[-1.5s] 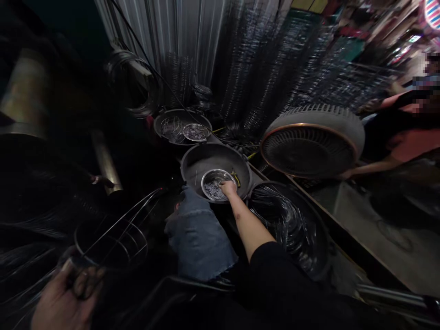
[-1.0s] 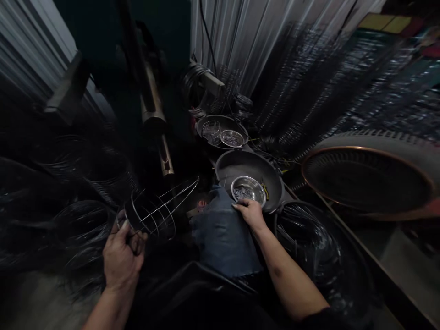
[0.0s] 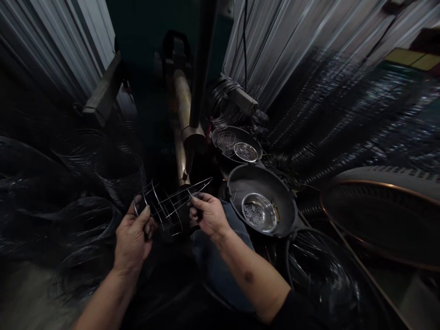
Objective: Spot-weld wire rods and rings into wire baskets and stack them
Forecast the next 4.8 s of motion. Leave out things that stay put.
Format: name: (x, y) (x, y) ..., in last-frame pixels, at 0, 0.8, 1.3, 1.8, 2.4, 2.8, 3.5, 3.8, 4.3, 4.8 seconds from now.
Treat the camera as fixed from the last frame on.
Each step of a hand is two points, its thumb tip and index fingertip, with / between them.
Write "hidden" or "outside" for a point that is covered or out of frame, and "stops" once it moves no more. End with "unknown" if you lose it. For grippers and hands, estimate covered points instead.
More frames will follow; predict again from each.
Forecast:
round wire basket with arched handle: (170, 206) (164, 192) (163, 191) (163, 210) (168, 252) (172, 257) (184, 233) (176, 242) (166, 235) (168, 221)
short metal wire piece: (190, 193) (188, 180) (190, 174) hidden hidden hidden hidden hidden hidden hidden
short metal wire piece: hidden hidden hidden hidden hidden hidden (260, 215) (256, 227) (258, 242) (198, 210)
left hand: (153, 206)/(146, 197) (153, 186)/(147, 187) (151, 179)/(142, 184) (134, 201)/(141, 200) (169, 301)/(174, 279) (175, 288)/(175, 255) (148, 221)/(175, 217) (147, 238)/(167, 228) (151, 240)/(156, 229) (148, 226)/(148, 219)
right hand: (192, 198)/(194, 199) (190, 181)/(194, 182) (193, 171)/(196, 173) (165, 248)/(165, 238) (216, 214)/(215, 216) (255, 213)/(257, 210) (257, 213)/(258, 213) (258, 228)/(257, 225) (253, 242)/(252, 241) (200, 213)/(199, 214)

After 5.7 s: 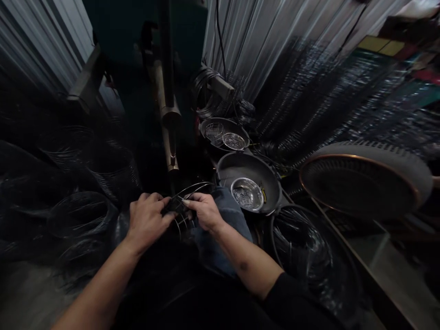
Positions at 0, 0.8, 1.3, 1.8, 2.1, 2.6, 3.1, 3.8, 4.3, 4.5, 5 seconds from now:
round wire basket with arched handle: (177, 207) (166, 183) (162, 175) (158, 169) (158, 172) (159, 171) (147, 163) (162, 168) (160, 173) (161, 175) (156, 177)
short metal wire piece: (183, 200) (179, 179) (176, 171) (172, 163) (172, 166) (172, 164) (173, 164) (175, 163) (173, 161) (173, 162) hidden
left hand: (176, 209)/(173, 204) (167, 186)/(165, 176) (165, 179)/(166, 171) (161, 171)/(161, 170) (159, 171)/(161, 173) (161, 171)/(161, 171) (164, 171)/(162, 168) (166, 171)/(166, 167) (163, 168)/(162, 170) (163, 168)/(162, 171) (161, 165)/(161, 164)
right hand: (184, 201)/(184, 203) (179, 180)/(179, 183) (176, 173)/(177, 174) (171, 165)/(173, 166) (174, 167)/(170, 170) (171, 166)/(173, 167) (173, 166)/(174, 168) (175, 165)/(177, 168) (173, 162)/(176, 165) (174, 163)/(175, 166) (186, 158)/(181, 157)

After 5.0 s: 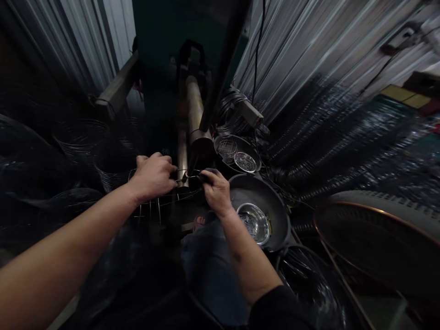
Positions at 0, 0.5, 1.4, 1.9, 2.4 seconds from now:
round wire basket with arched handle: (167, 193) (166, 193) outside hidden hidden
left hand: (175, 181)/(174, 180) (174, 180)/(175, 177) outside unknown
right hand: (202, 178)/(197, 175) (199, 175)/(197, 174) (215, 240)/(216, 231) unknown

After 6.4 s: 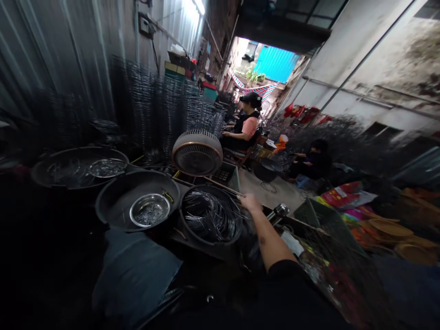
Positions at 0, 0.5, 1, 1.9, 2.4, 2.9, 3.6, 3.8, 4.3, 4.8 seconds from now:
U-shaped wire rod: (225, 191) (157, 223) (90, 212) outside outside outside outside outside outside outside
right hand: (237, 197)/(239, 201) (160, 231)/(166, 224) (99, 212)/(109, 204) outside/(10, 246) outside/(0, 242) outside outside/(3, 239) outside/(10, 225) outside/(13, 241) outside/(3, 244)

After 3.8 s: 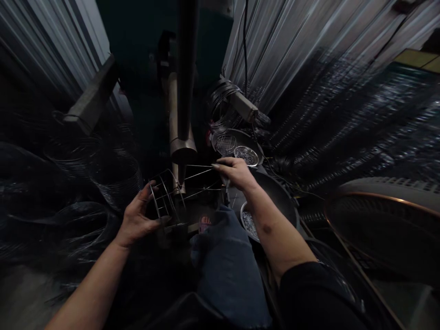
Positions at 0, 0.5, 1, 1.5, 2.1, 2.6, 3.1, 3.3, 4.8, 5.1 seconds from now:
round wire basket frame: (168, 200) (168, 198) (168, 195) (168, 192) (169, 194) (169, 198) (169, 198) (171, 199) (160, 246) (160, 242)
U-shaped wire rod: (203, 171) (202, 179) (198, 176) (199, 173) (199, 171) (198, 174) (198, 173) (198, 174) (194, 223) (194, 207)
right hand: (214, 167)/(216, 166) (215, 182)/(219, 182) (207, 178)/(212, 178) (208, 174)/(212, 174) (207, 173)/(213, 171) (208, 175)/(213, 173) (207, 173)/(211, 171) (207, 171)/(211, 169) (195, 240)/(197, 235) (188, 208)/(190, 209)

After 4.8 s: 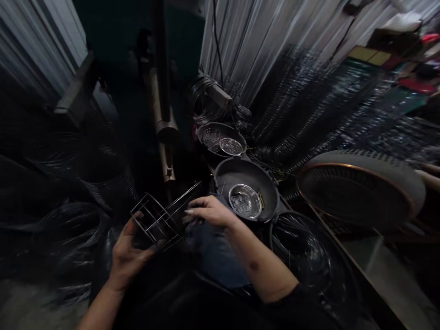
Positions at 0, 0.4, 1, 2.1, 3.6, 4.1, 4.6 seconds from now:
round wire basket frame: (155, 223) (155, 219) (159, 213) (162, 187) (160, 185) (159, 181) (161, 180)
U-shaped wire rod: (183, 199) (183, 188) (185, 185) (182, 168) (178, 165) (176, 162) (179, 159)
right hand: (185, 210)/(187, 210) (177, 188)/(179, 190) (183, 182)/(185, 181) (183, 162)/(187, 163) (175, 159)/(184, 163) (174, 154)/(183, 159) (175, 152)/(182, 158)

